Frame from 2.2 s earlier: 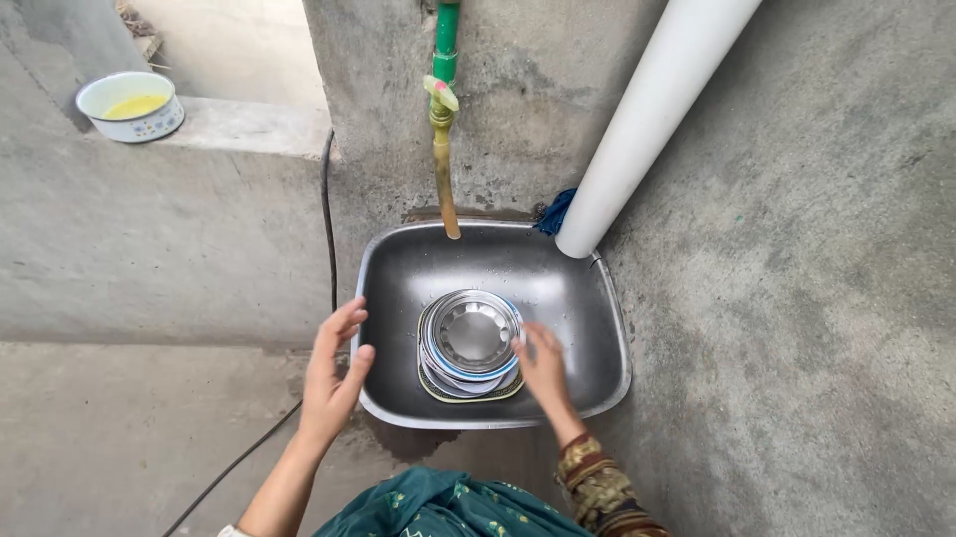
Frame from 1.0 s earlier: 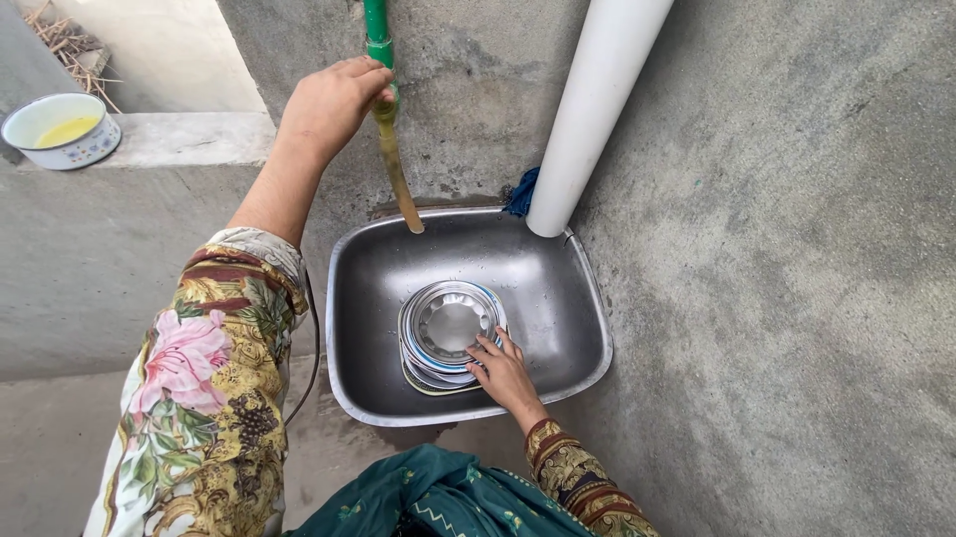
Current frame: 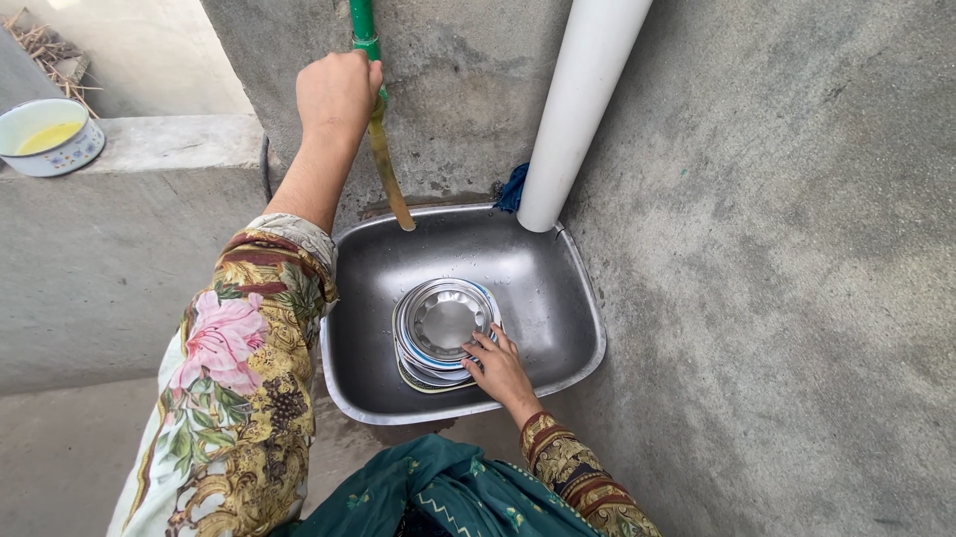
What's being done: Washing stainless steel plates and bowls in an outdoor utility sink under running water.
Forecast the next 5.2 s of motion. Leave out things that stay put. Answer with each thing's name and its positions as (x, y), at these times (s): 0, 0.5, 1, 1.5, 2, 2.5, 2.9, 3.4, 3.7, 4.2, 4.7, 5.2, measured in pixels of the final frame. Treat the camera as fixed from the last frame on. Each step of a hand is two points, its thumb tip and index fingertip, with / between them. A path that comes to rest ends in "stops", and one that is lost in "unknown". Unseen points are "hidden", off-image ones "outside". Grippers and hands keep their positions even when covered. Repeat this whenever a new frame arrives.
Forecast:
left hand: (379, 67)/(358, 79) (382, 77)/(361, 61) (382, 110)/(377, 74) (400, 99)/(365, 79) (400, 96)/(359, 88) (391, 89)/(354, 83) (385, 83)/(350, 82) (379, 74)/(355, 70) (381, 77)/(354, 76) (382, 282)/(352, 252) (387, 369)/(364, 337) (389, 370)/(369, 342)
right hand: (462, 363)/(463, 347) (464, 364)/(467, 348) (462, 363)/(465, 347) (463, 363)/(465, 348) (463, 364)/(466, 348) (464, 364)/(466, 348) (464, 363)/(466, 347) (465, 363)/(468, 347) (463, 364)/(465, 348) (468, 369)/(470, 348) (489, 373)/(480, 355) (487, 373)/(481, 363)

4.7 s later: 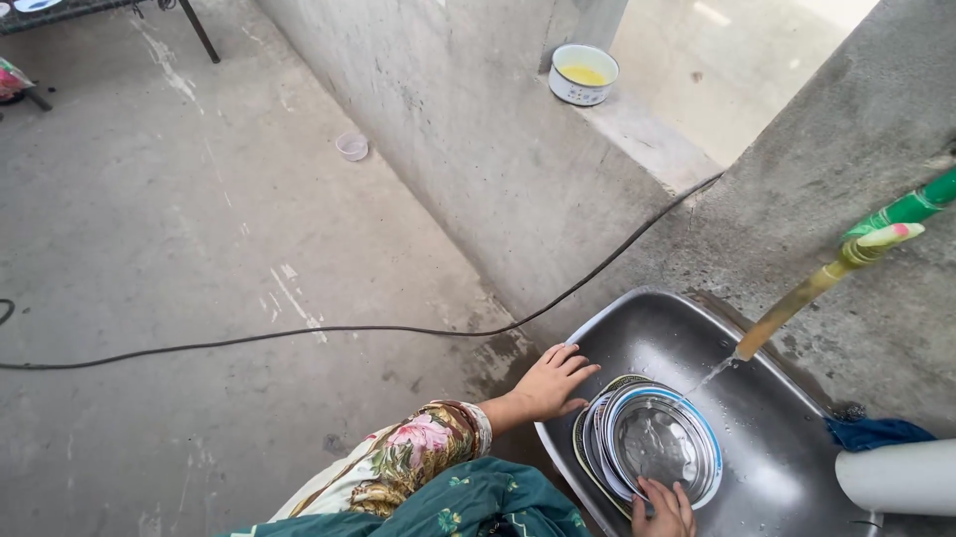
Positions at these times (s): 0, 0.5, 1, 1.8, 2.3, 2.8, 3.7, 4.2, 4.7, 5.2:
small flat steel plate: (660, 445) (658, 450) (687, 409) (676, 374) (675, 372) (689, 392) (700, 366) (707, 362) (689, 363) (697, 378)
left hand: (584, 405)/(597, 365) (584, 406)/(593, 372) (588, 405)/(595, 372) (586, 405)/(593, 374) (586, 406)/(593, 376) (590, 404)/(596, 375) (584, 395)/(589, 370) (581, 398)/(583, 374) stops
right hand: (633, 496)/(644, 476) (640, 500)/(645, 488) (705, 446)/(711, 440) (718, 362)/(709, 367) (724, 362)/(712, 364) (732, 399)/(727, 399) (720, 399)/(725, 388) (708, 378)/(715, 372) (704, 367)/(706, 352) (718, 394)/(722, 382)

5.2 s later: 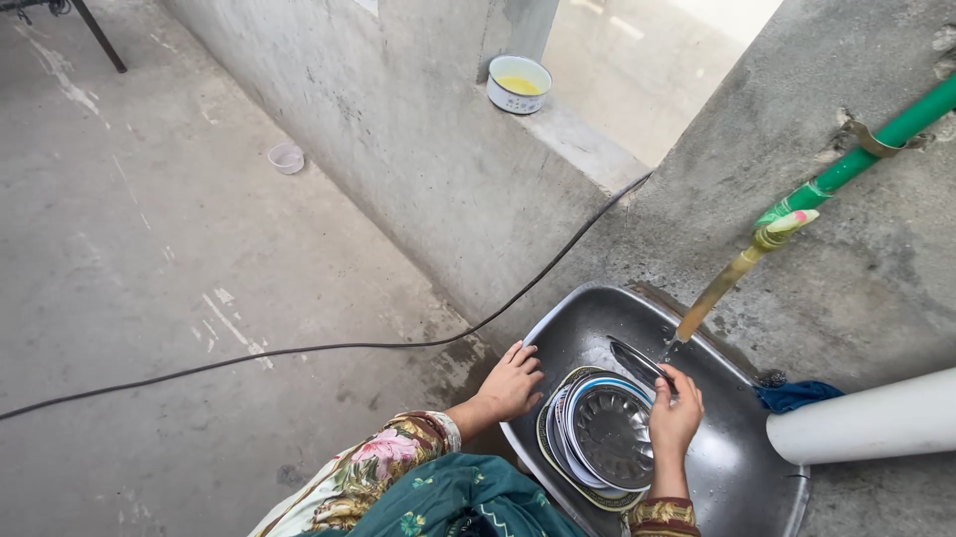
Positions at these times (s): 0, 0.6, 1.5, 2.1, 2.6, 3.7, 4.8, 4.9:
small flat steel plate: (639, 365) (605, 412) (669, 379) (645, 383) (639, 394) (664, 380) (600, 407) (599, 410)
left hand: (539, 398)/(539, 377) (574, 367)/(576, 395) (686, 354)/(686, 345) (634, 352)/(637, 336) (634, 355)/(620, 354) (685, 360)/(688, 353) (580, 374)/(584, 362) (579, 370)/(582, 368)
right hand: (659, 379)/(661, 367) (624, 461)/(622, 449) (632, 494)/(657, 480) (617, 496)/(637, 483) (612, 490)/(633, 478) (613, 498)/(630, 485) (625, 451)/(642, 439) (617, 448)/(642, 432)

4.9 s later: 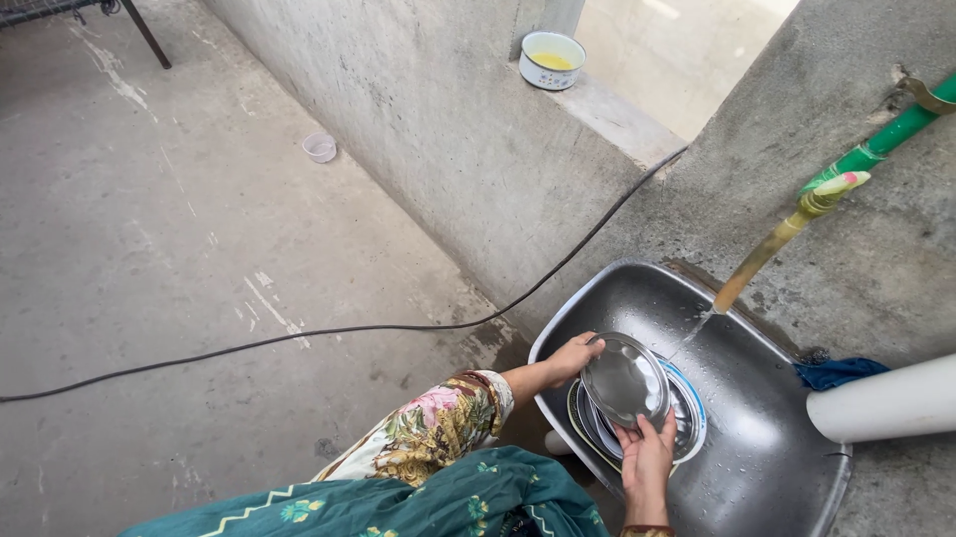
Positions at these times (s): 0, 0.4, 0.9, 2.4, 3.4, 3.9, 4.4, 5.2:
small flat steel plate: (624, 380) (654, 346) (660, 350) (679, 389) (658, 385) (645, 383) (651, 371) (647, 362)
left hand: (604, 341)/(607, 340) (584, 349)/(592, 340) (586, 357)/(596, 344) (583, 373)/(597, 359) (596, 373)/(611, 359) (603, 390)/(630, 353) (592, 383)/(627, 364) (598, 375)/(625, 354)
right hand: (643, 416)/(669, 402) (657, 377)/(671, 369) (652, 386)/(670, 380) (683, 424)/(701, 408) unknown

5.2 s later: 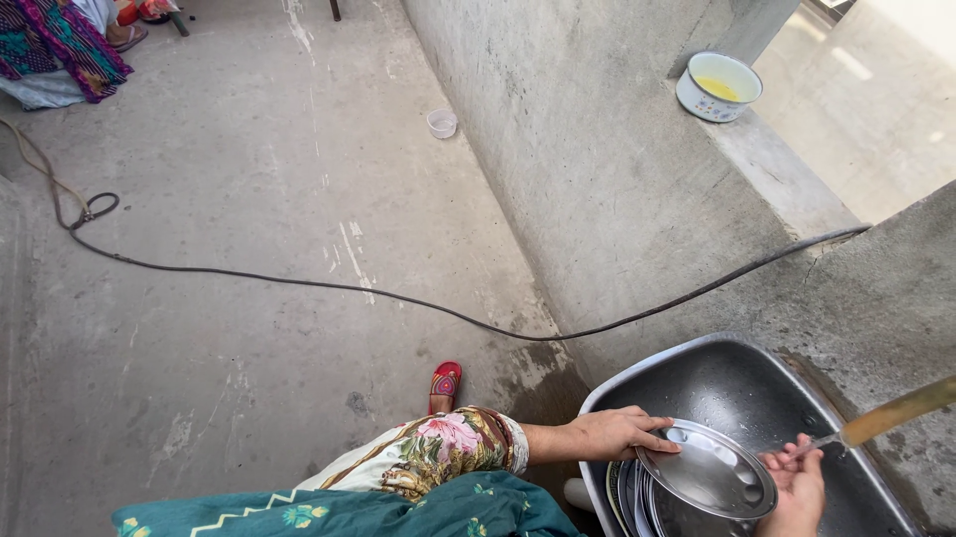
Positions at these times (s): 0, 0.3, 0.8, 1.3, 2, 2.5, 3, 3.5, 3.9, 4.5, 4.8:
small flat steel plate: (708, 468) (707, 468) (704, 466) (694, 462) (706, 472) (703, 472) (694, 500) (683, 505) (717, 517) outside outside
left hand: (645, 459)/(684, 450) (645, 461)/(683, 451) (644, 461)/(680, 451) (623, 451)/(667, 446) (627, 443)/(664, 444) (618, 437)/(660, 443) (616, 450)/(654, 462) (617, 465)/(674, 462) (635, 482)/(679, 443) (639, 474)/(666, 442) (641, 473)/(664, 442)
right hand: (826, 456)/(810, 445) (804, 432)/(777, 428) (830, 445)/(781, 460) (753, 496)/(750, 489) outside outside outside/(678, 526) outside outside outside outside

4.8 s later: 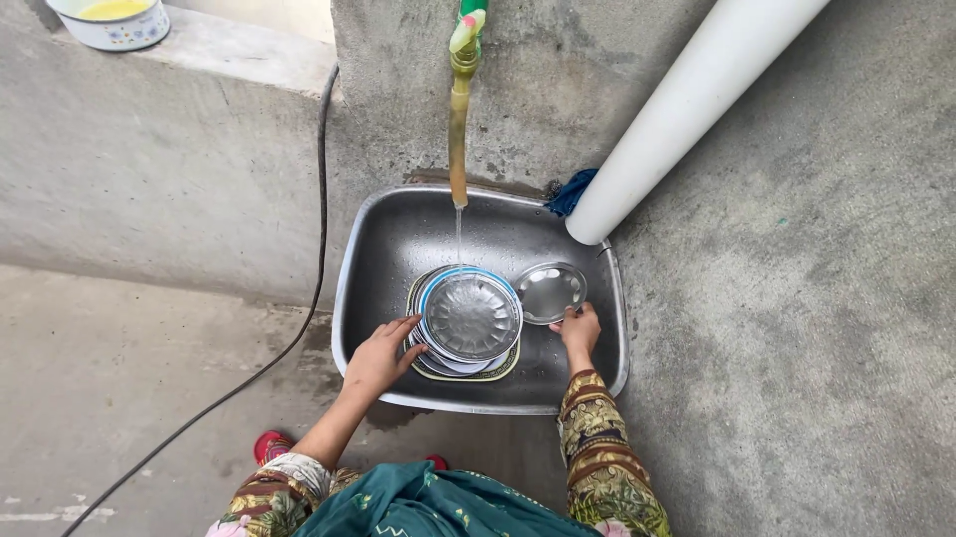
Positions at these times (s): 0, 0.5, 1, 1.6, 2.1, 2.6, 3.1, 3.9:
fluted shallow steel bowl: (472, 315) (472, 315) (472, 315) (483, 312) (487, 314) (492, 310) (475, 284) (457, 281)
right hand: (569, 305)/(572, 304) (549, 314)/(551, 312) (540, 306)/(558, 308) (513, 321)/(524, 304) (518, 317)/(528, 300) (525, 310)/(531, 301) (504, 292)/(515, 284) (490, 294)/(495, 288)

